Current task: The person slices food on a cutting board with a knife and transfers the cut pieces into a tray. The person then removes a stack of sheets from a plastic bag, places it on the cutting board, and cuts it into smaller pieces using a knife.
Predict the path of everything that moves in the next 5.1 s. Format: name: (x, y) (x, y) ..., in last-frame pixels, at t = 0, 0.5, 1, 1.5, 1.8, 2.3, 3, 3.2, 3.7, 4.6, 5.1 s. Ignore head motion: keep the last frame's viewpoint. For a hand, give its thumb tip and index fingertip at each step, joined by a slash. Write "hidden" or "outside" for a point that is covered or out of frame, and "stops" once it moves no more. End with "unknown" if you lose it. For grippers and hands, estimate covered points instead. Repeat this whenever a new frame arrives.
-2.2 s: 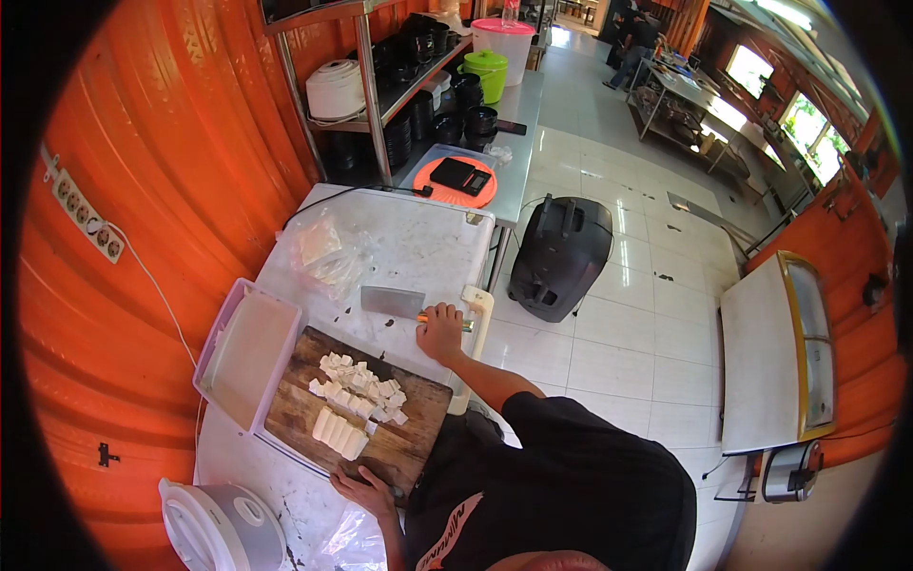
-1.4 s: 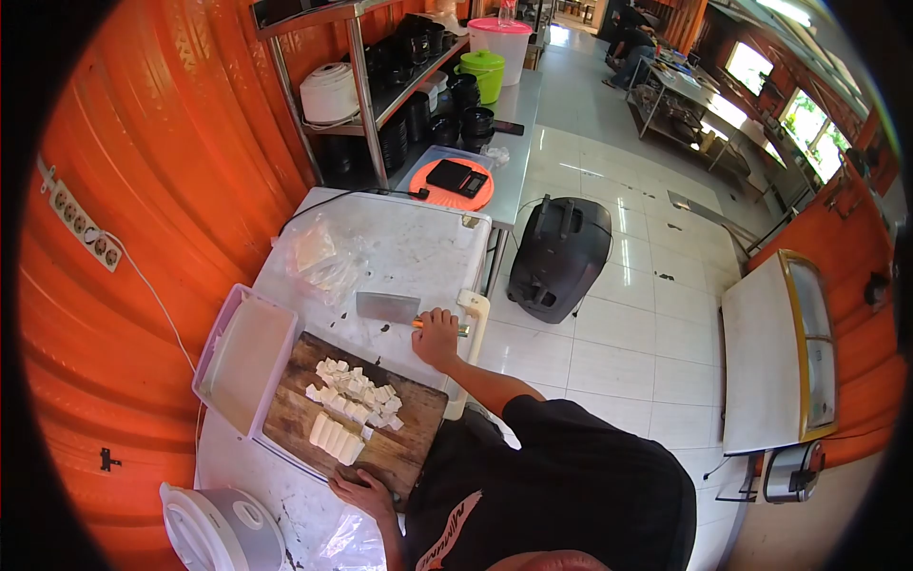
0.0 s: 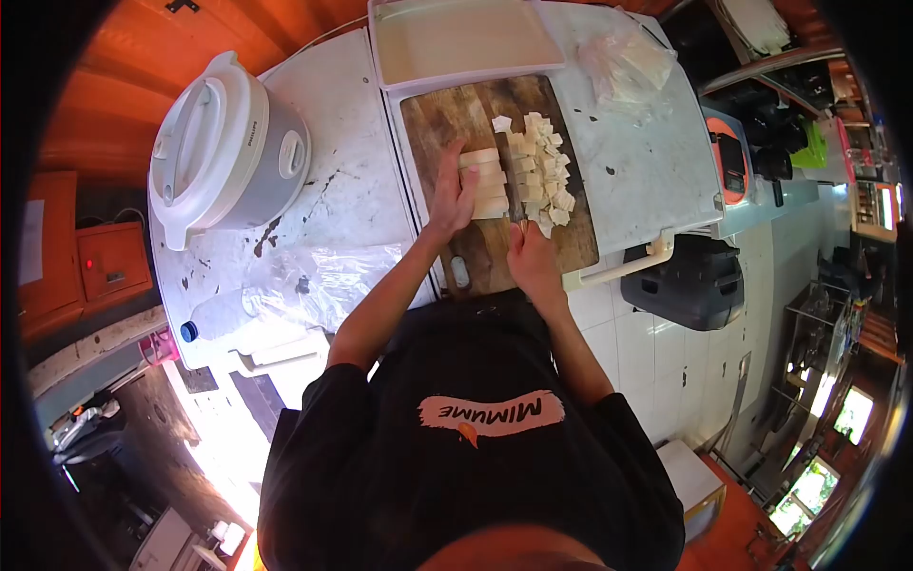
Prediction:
cleaver knife: (511, 186) (507, 185) (507, 184) (504, 184) (505, 184) (506, 179) (503, 180) (497, 180) (489, 182) stops
left hand: (474, 168)/(462, 141) (480, 159)/(474, 139) (486, 160)/(488, 150) (478, 163)/(472, 135) (484, 164)/(483, 146) (480, 165)/(481, 147) (483, 208)/(473, 148) (476, 179)/(472, 148) (480, 183)/(476, 153) (470, 160)/(470, 145) (479, 179)/(476, 154)
right hand: (514, 225)/(521, 231) (507, 227)/(514, 237) (506, 225)/(513, 222) (504, 228)/(510, 211) (505, 229)/(511, 213) (508, 221)/(514, 214) (505, 224)/(508, 221) (500, 223)/(504, 218) (490, 226)/(498, 221) (494, 232)/(502, 232) (491, 231)/(499, 230)

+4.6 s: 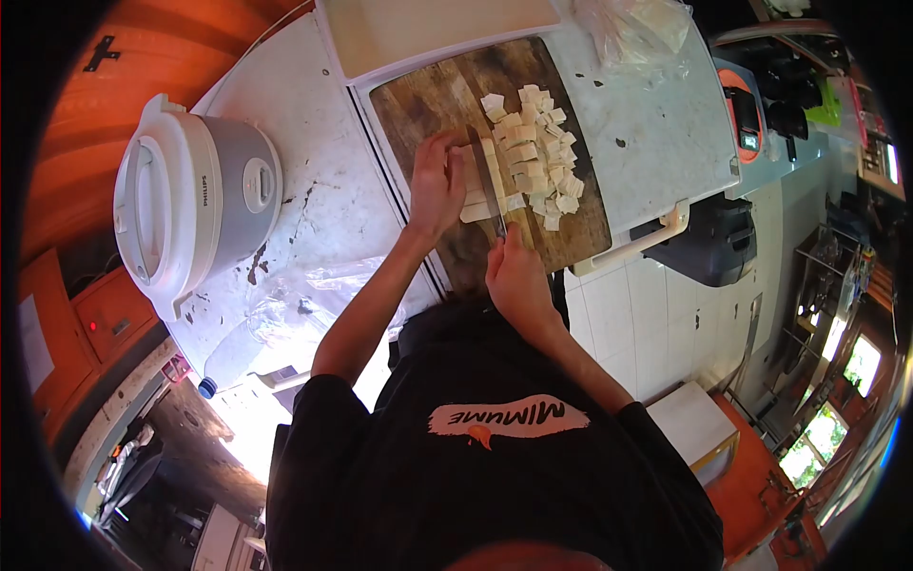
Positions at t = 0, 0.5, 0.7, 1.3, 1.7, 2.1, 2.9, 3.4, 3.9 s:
cleaver knife: (488, 188) (488, 190) (486, 192) (490, 208) (481, 204) (485, 192) stops
left hand: (460, 159)/(457, 140) (474, 178)/(466, 151) (472, 178)/(466, 151) (514, 93)/(504, 121) (512, 99)/(490, 134) (515, 96)/(496, 131) (507, 93)/(498, 128) (514, 93)/(504, 125) (463, 136)/(457, 115)

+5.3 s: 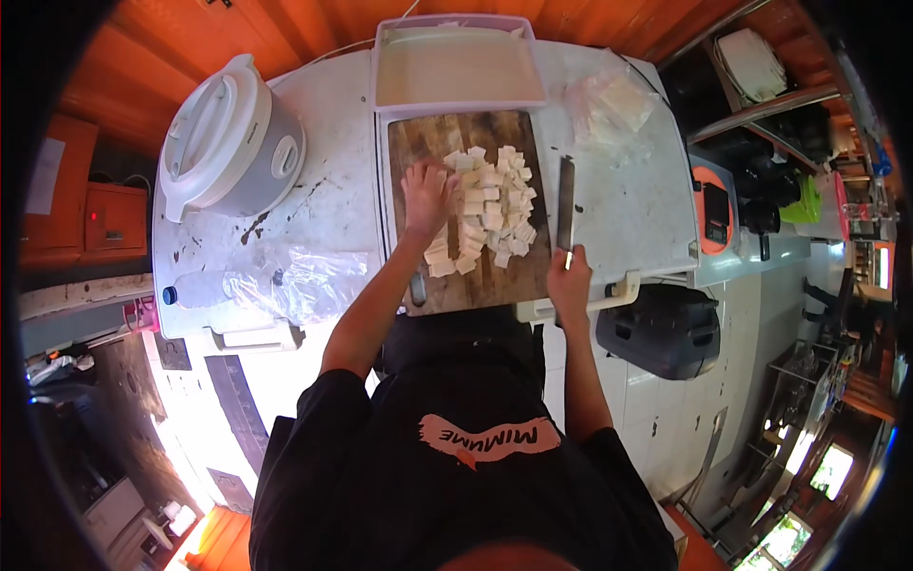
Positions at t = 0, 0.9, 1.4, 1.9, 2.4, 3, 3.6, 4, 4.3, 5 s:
cleaver knife: (566, 214) (598, 216) (598, 216) (598, 216) (598, 216) (598, 216) (598, 216) (597, 219) (657, 159) (509, 55)
wooden cutting board: (469, 210) (464, 210) (481, 191) (483, 95) (485, 79) (479, 93) (440, 117) (448, 102) (452, 105) (441, 110)
cut pale dough pieces: (482, 208) (482, 208) (491, 184) (457, 53) (454, 43) stops
left hand: (455, 179)/(444, 167) (419, 246)/(391, 255) (412, 229)/(411, 247) (389, 80)/(395, 89) (381, 70)/(395, 67) (383, 85)/(388, 96) (403, 123)/(405, 106) (423, 91)/(432, 82) (433, 94)/(439, 84) (422, 99)/(420, 85)
right hand: (557, 251)/(564, 255) (544, 244)/(549, 247) (581, 222)/(580, 237) (564, 61)/(560, 75) (595, 67)/(582, 71) (584, 95)/(576, 101) (553, 127)/(539, 146) (592, 268)/(607, 262) (690, 209)/(679, 231) (572, 55)/(581, 76)

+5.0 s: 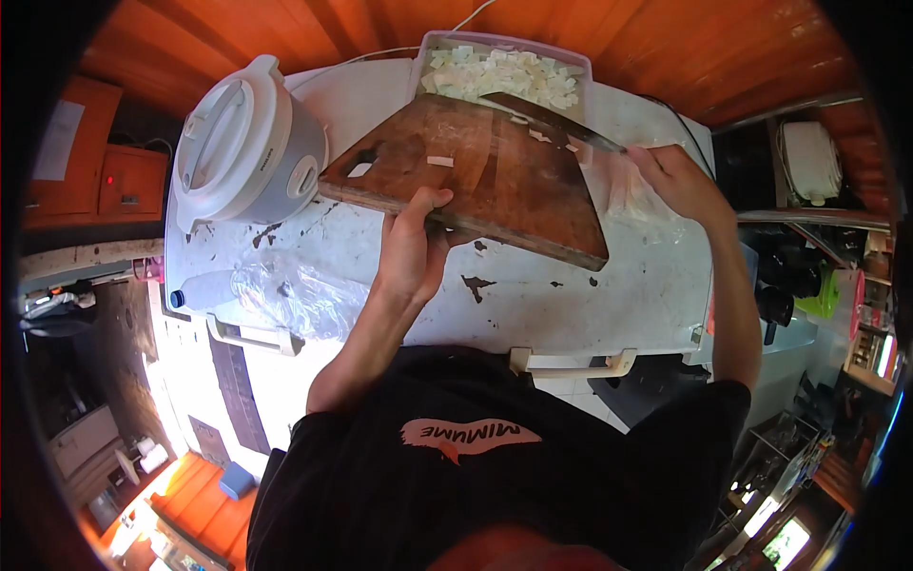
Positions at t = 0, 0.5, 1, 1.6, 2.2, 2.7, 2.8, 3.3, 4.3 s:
cleaver knife: (559, 124) (552, 125) (581, 130) (576, 165) (602, 291) (635, 303) (634, 299) (635, 291) (635, 291)
wooden cutting board: (471, 174) (470, 173) (453, 182) (387, 266) (502, 274) stops
pink plastic tray: (502, 79) (502, 79) (502, 79) (502, 79) (502, 79) (502, 79) (502, 99) (493, 125) (493, 125)
cut pale dough pieces: (501, 77) (501, 77) (501, 77) (501, 77) (501, 77) (501, 77) (501, 77) (490, 108) (492, 117)
left hand: (445, 193)/(448, 163) (441, 194)/(447, 164) (391, 211)/(402, 171) (253, 335)/(274, 272) (422, 247)/(413, 243) (499, 166)/(493, 141) (495, 174)/(490, 153) (471, 128)/(472, 92) (468, 118)/(470, 93)
right hand: (629, 152)/(632, 170) (606, 144)/(625, 162) (630, 153)/(641, 171) (567, 250)/(573, 268) (577, 344)/(590, 350) (619, 342)/(625, 353) (625, 341)/(636, 348) (502, 122)/(506, 83) (515, 129)/(519, 102)

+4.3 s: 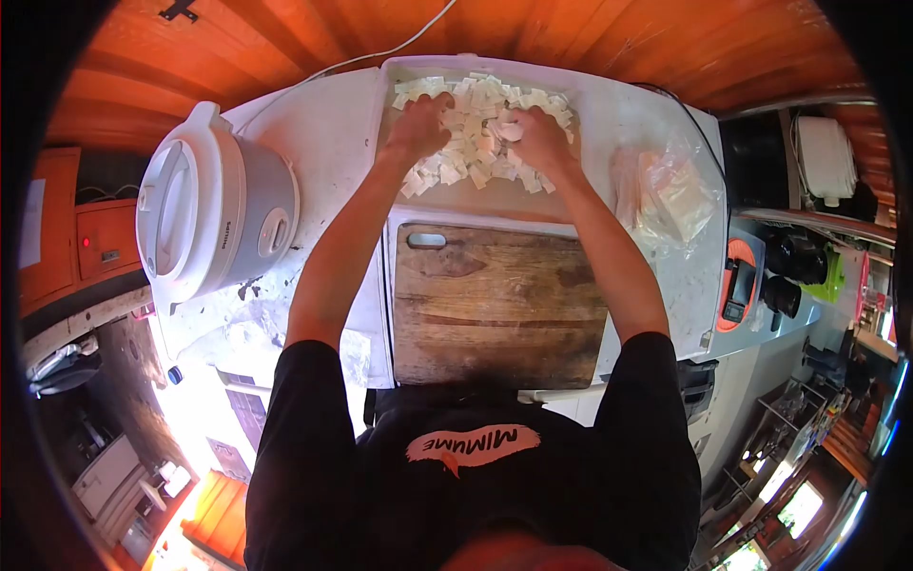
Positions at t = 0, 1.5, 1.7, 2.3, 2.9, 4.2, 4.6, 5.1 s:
clear plastic bag: (660, 196) (618, 276) (537, 315) (488, 315) (484, 312) (496, 318) (480, 348) (512, 345)
stack of pale dough sheets: hidden (677, 366) (582, 406) (477, 390) (473, 386) (492, 428) (469, 465) (469, 465)
left hand: (451, 136)/(450, 105) (637, 296)/(636, 267) (525, 346)/(521, 308) (455, 334)/(451, 311) (464, 320)/(472, 313) (480, 341)/(481, 338) (510, 421)/(500, 400) (515, 404)/(501, 398)
right hand: (506, 143)/(508, 110) (687, 300)/(659, 270) (570, 356)/(577, 323) (494, 359)/(519, 318) (480, 361)/(510, 307) (507, 374)/(552, 327) (521, 382)/(513, 376) (585, 382)/(585, 394)

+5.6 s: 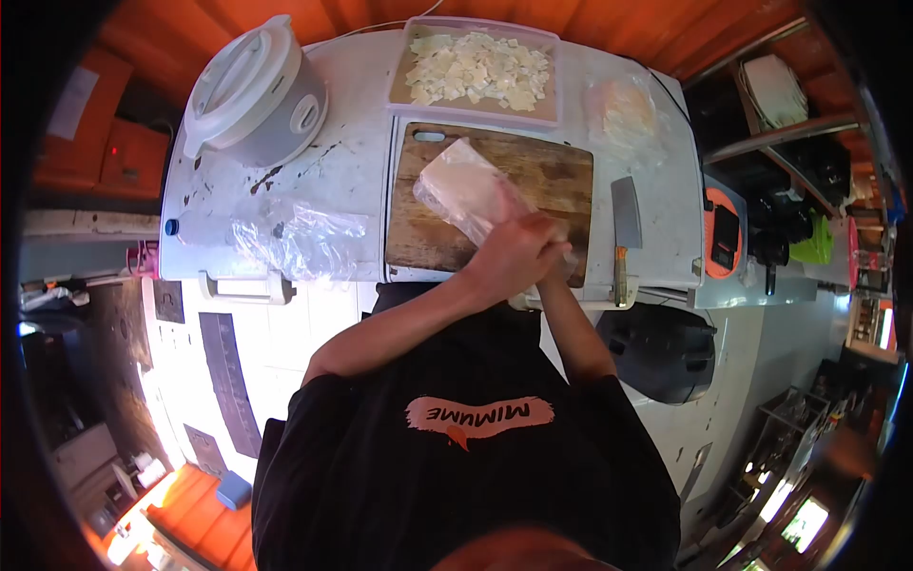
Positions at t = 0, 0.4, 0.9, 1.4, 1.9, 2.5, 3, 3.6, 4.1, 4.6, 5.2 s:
clear plastic bag: (481, 200) (507, 212) (499, 220) (495, 236) (484, 239) (481, 238) (483, 234) (311, 231) stops
stack of pale dough sheets: (461, 183) (450, 187) (451, 192) (448, 203) (445, 224) (430, 230) (420, 237) (479, 208) (392, 164) (462, 176) (463, 167)
left hand: (563, 243)/(546, 240) (455, 143)/(444, 153) (465, 156)/(459, 166) (455, 164)/(455, 166) (437, 168)/(443, 170) (423, 168)/(434, 176) (405, 165)/(410, 170) (230, 206)/(221, 214) (462, 200)/(449, 154) (479, 211)/(474, 176) (468, 176)/(464, 170)
right hand: (496, 222)/(496, 202) (466, 202)/(472, 187) (465, 214)/(473, 197) (471, 219)/(492, 201) (465, 233)/(478, 224) (452, 242)/(477, 207) (456, 251)/(474, 216) (533, 206)/(531, 188) (466, 200)/(488, 161) (483, 214)/(501, 177) (497, 181)/(505, 189)

